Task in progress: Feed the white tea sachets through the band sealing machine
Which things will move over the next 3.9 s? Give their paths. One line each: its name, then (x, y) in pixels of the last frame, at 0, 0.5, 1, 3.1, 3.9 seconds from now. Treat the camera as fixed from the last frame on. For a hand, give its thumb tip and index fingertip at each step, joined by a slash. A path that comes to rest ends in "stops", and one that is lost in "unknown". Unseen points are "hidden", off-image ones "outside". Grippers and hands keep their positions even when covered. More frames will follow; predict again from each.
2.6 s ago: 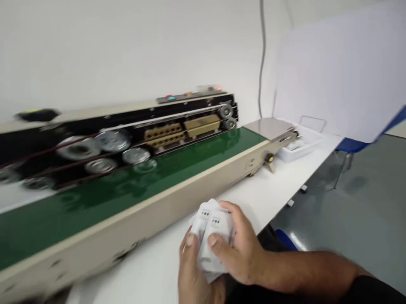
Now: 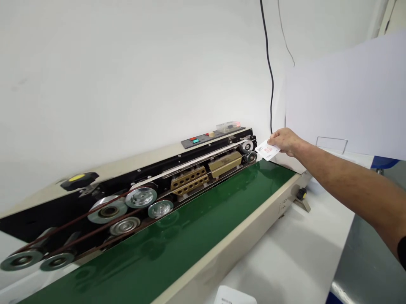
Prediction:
white tea sachet: (268, 150) (257, 156) (245, 184) stops
white tea sachet: hidden hidden outside (245, 171) (245, 171)
right hand: (265, 139)/(266, 142) (253, 143)/(256, 146) (258, 233)/(262, 221) (253, 188)/(253, 172) outside

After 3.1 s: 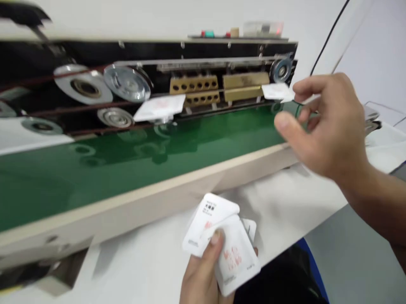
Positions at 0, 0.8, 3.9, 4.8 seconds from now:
stack of white tea sachets: (217, 236) (212, 229) (219, 232) (224, 230)
white tea sachet: (237, 256) (239, 232) (266, 100) (266, 100)
left hand: (226, 229)/(216, 216) (215, 229)/(208, 205) (212, 225)/(206, 212) (222, 229)/(217, 204)
right hand: (278, 121)/(287, 99) (242, 230)/(248, 228) (263, 171)/(267, 147) (224, 259)/(235, 212)

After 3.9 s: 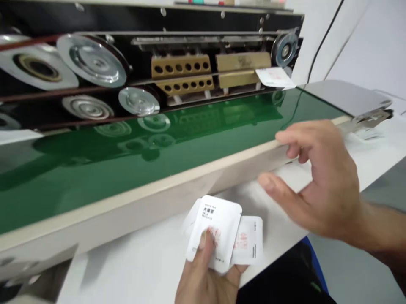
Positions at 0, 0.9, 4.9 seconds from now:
stack of white tea sachets: (219, 233) (224, 233) (218, 243)
left hand: (211, 227)/(205, 211) (222, 233)/(216, 203) (233, 249)/(211, 213)
right hand: (269, 168)/(275, 140) (225, 267)/(236, 213) (259, 253)/(262, 220)

